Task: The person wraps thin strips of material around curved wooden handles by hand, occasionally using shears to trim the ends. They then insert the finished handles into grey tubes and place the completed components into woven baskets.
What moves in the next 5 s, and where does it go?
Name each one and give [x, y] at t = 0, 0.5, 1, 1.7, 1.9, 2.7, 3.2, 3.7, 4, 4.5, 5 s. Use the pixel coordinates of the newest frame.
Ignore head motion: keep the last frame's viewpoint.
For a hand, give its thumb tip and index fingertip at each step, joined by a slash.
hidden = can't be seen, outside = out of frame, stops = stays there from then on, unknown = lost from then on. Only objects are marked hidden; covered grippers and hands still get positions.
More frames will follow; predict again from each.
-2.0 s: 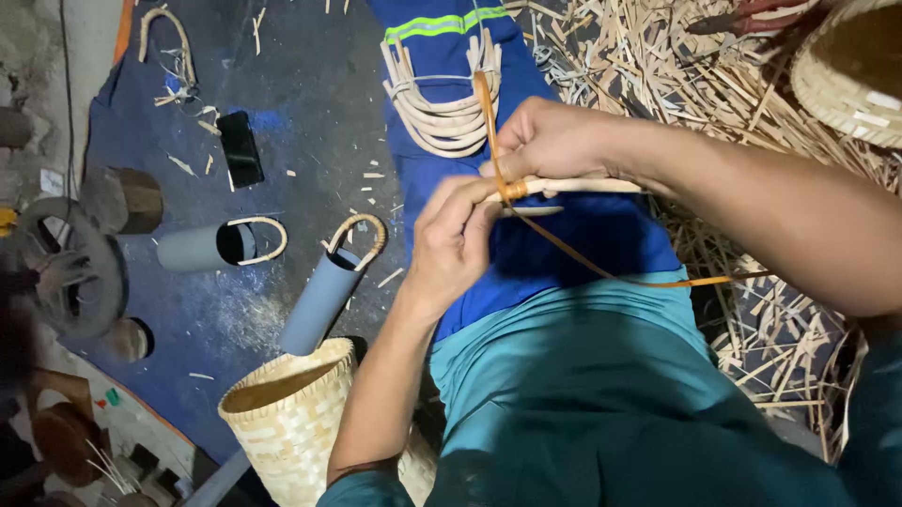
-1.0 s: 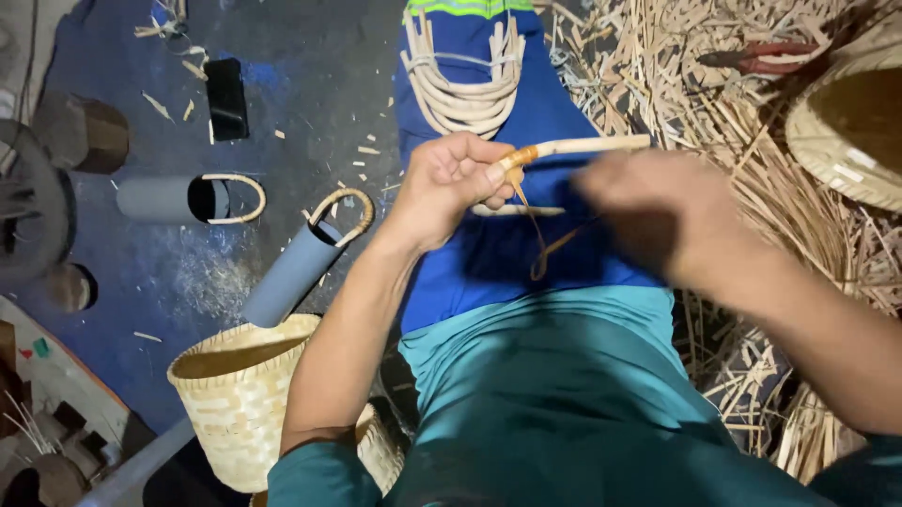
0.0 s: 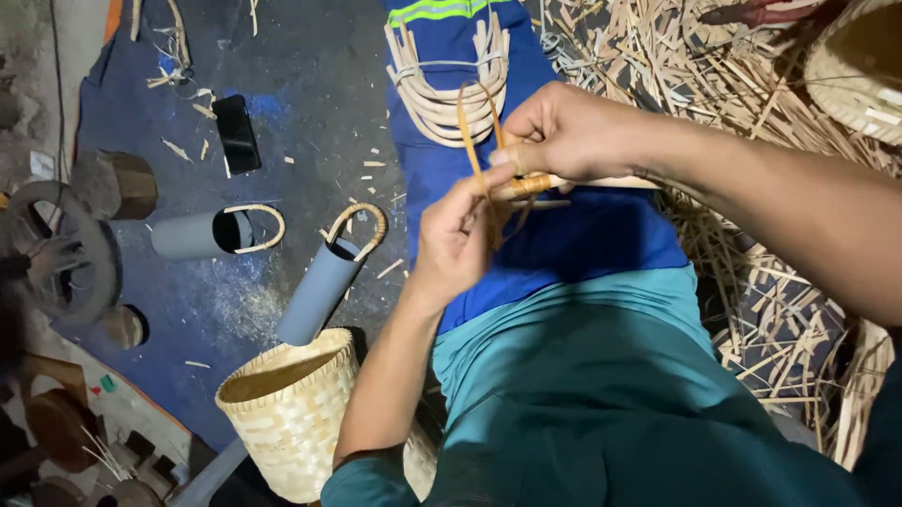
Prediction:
curved wooden handle: [536, 183] [518, 152] [504, 151] [494, 175] [500, 200] [539, 176] [523, 146] [513, 157] [509, 156] [507, 152] [513, 163]
thin orange strip: [468, 134] [483, 173] [526, 219] [495, 234] [477, 179] [486, 194] [455, 213] [593, 218] [505, 203] stops
left hand: [484, 209]/[505, 176] [478, 171]/[484, 150] [474, 173]/[481, 156] [481, 189]/[487, 171] [484, 186]/[499, 178] [486, 192]/[497, 176] [481, 165]/[485, 151] [484, 180]/[490, 163] [482, 180]/[489, 165] [483, 179]/[486, 159] [488, 187]/[496, 170]
right hand: [496, 163]/[515, 184] [511, 224]/[516, 182] [756, 86]/[736, 66] [502, 224]/[483, 212] [495, 189]/[504, 169] [495, 157]/[517, 164] [515, 297]/[508, 260] [792, 178]/[779, 168] [501, 235]/[522, 196] [534, 215]/[544, 223] [542, 242]/[511, 215]

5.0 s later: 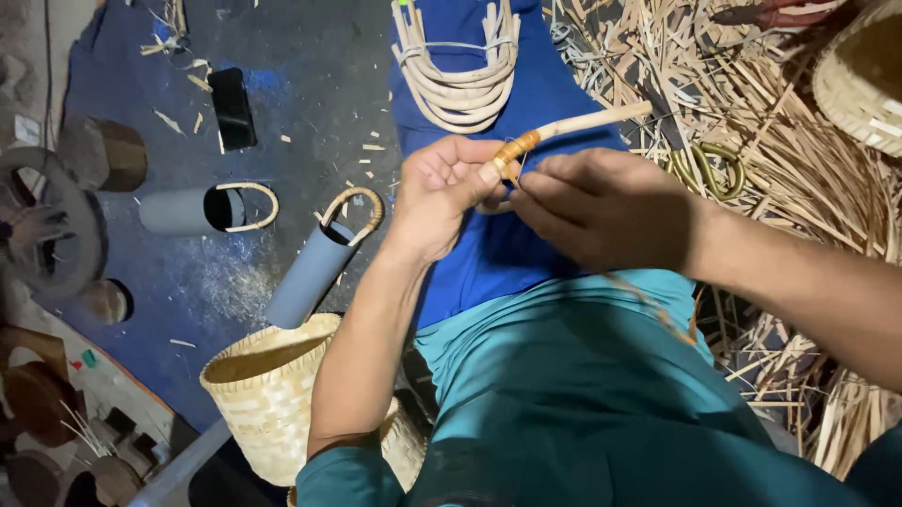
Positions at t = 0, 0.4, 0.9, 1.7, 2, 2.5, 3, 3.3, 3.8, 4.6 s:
curved wooden handle: [521, 144] [510, 179] [557, 171] [531, 135] [519, 132] [531, 135] [524, 127] [524, 128] [539, 150] [544, 147]
thin orange strip: [516, 180] [534, 261] [508, 224] [541, 95] [549, 190] [522, 187] [529, 180] [539, 169] [530, 189] [661, 301]
left hand: [495, 168]/[503, 151] [510, 185]/[511, 180] [512, 189]/[506, 172] [486, 157]/[493, 137] [484, 152]/[487, 134] [504, 162]/[508, 139] [498, 157]/[502, 136] [500, 160]/[502, 140] [513, 175]/[517, 157] [524, 170]/[527, 150]
right hand: [549, 228]/[519, 198] [517, 188]/[540, 169] [516, 149]/[530, 151] [658, 127]/[658, 116] [690, 223]/[675, 222] [528, 218]/[539, 208] [540, 214]/[548, 201] [563, 198]/[571, 192] [556, 251]/[530, 207] [591, 211]/[566, 194]

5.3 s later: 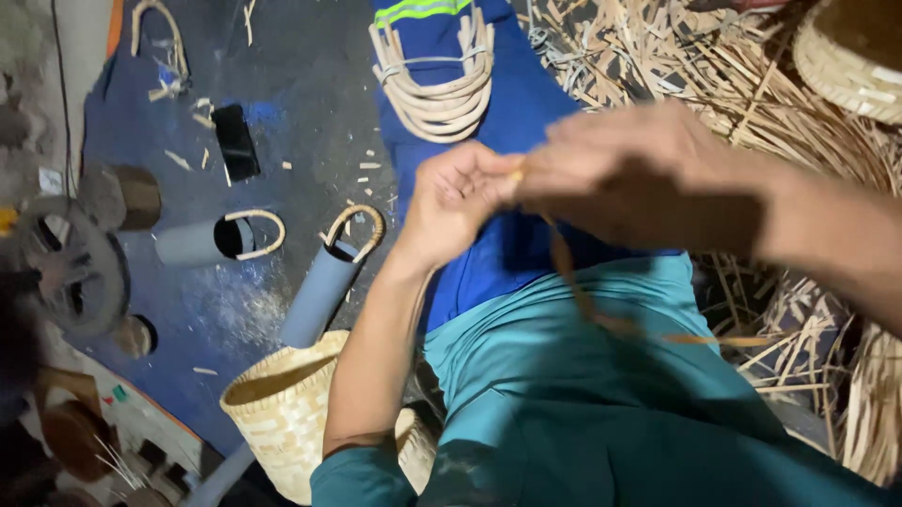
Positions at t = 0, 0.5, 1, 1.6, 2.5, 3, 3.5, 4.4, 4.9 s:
curved wooden handle: [517, 172] [557, 171] [515, 136] [500, 142] [543, 166] [507, 147] [491, 134] [538, 277] [461, 170]
thin orange strip: [561, 256] [534, 213] [500, 167] [555, 227] [529, 226] [475, 162] [578, 179] [594, 208] [467, 206]
left hand: [515, 181]/[517, 167] [524, 190]/[511, 170] [485, 155]/[490, 139] [474, 169]/[483, 151] [512, 185]/[501, 168] [482, 168]/[481, 144] [471, 172]/[468, 150] [518, 319]/[526, 289] [446, 207]/[433, 181]
right hand: [547, 228]/[553, 221] [507, 127]/[532, 127] [533, 218]/[548, 151] [737, 171]/[736, 185] [506, 146]/[530, 157] [537, 200]/[550, 151] [726, 135]/[700, 142] [554, 327]/[567, 319] [483, 231]/[479, 208]

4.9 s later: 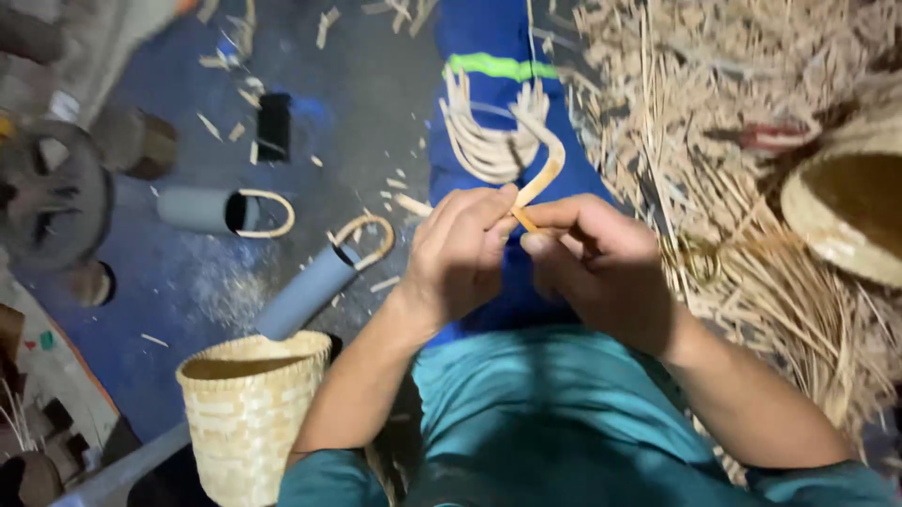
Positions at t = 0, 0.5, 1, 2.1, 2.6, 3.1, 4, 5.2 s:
curved wooden handle: [533, 189] [531, 180] [520, 243] [509, 157] [537, 205] [537, 163] [534, 206] [541, 219]
thin orange strip: [526, 221] [522, 198] [523, 242] [522, 198] [532, 207] [530, 174] [532, 209] [538, 197]
left hand: [507, 217]/[507, 190] [494, 193]/[513, 181] [522, 251]/[522, 248] [486, 186]/[486, 159] [514, 215]/[529, 202] [508, 190]/[515, 158] [518, 208]/[531, 197] [525, 220]/[524, 211]
right hand: [532, 247]/[531, 228] [544, 214]/[535, 201] [560, 210]/[544, 204] [545, 225]/[526, 211] [552, 187]/[547, 186] [551, 206]/[543, 186] [562, 213]/[553, 206] [555, 186]/[557, 178]

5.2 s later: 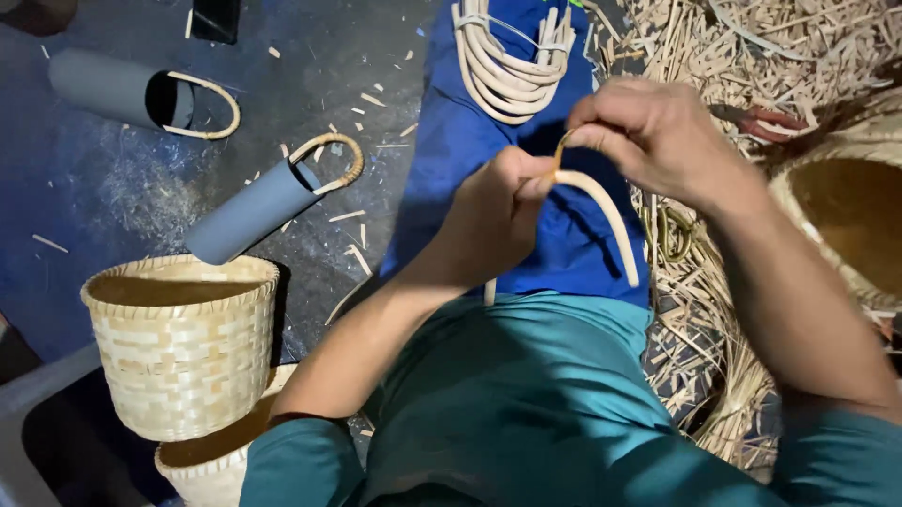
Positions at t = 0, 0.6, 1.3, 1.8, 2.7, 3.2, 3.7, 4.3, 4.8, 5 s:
curved wooden handle: [564, 177] [527, 146] [555, 181] [535, 170] [516, 186] [520, 195] [500, 187] [500, 192] [508, 200] [489, 196]
thin orange strip: [560, 149] [521, 169] [542, 170] [540, 198] [521, 206] [521, 172] [509, 203] [499, 196] [507, 191] [491, 189]
left hand: [547, 175]/[544, 164] [493, 158]/[509, 140] [540, 184]/[529, 181] [516, 182]/[521, 168] [498, 190]/[506, 178] [510, 201]/[511, 185] [479, 192]/[483, 180] [485, 199]/[487, 184] [492, 215]/[491, 203] [481, 195]/[477, 194]
right hand: [578, 140]/[581, 130] [539, 212]/[526, 201] [575, 164]/[571, 151] [558, 234]/[547, 229] [540, 241]/[523, 238] [535, 146]/[533, 143] [532, 248]/[516, 240] [520, 225]/[522, 211] [525, 176]/[524, 186] [517, 176]/[530, 164]

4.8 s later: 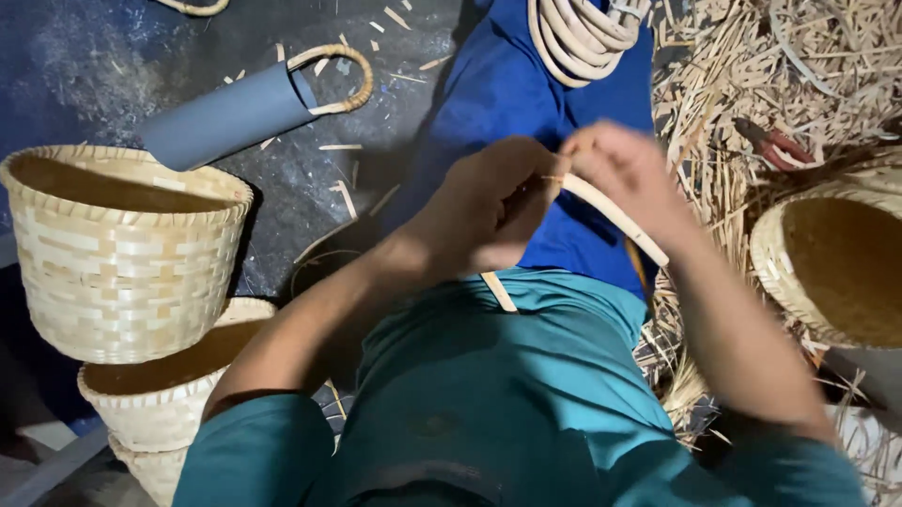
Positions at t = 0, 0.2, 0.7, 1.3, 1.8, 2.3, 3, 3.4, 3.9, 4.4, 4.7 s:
curved wooden handle: [569, 182] [556, 172] [564, 183] [565, 181] [567, 160] [575, 187] [571, 181] [602, 146] [736, 90] [691, 197] [696, 164]
thin orange strip: [558, 169] [551, 162] [551, 193] [554, 182] [560, 179] [559, 194] [559, 199] [585, 163] [728, 141] [757, 155] [736, 196]
left hand: [543, 193]/[549, 180] [546, 168]/[542, 165] [541, 202]/[557, 167] [539, 186]/[557, 167] [538, 163]/[558, 146] [538, 185]/[580, 165] [545, 178]/[559, 167] [575, 140]/[588, 134] [709, 87]/[744, 70] [719, 211]/[721, 195] [698, 178]/[724, 127]
right hand: [574, 155]/[567, 167] [582, 155]/[595, 145] [546, 222]/[535, 226] [576, 239]/[578, 216] [573, 209]/[548, 218] [552, 214]/[551, 216] [557, 244]/[555, 232] [611, 229]/[595, 192] [733, 210]/[702, 180] [789, 117]/[781, 108] [743, 260]/[770, 269]

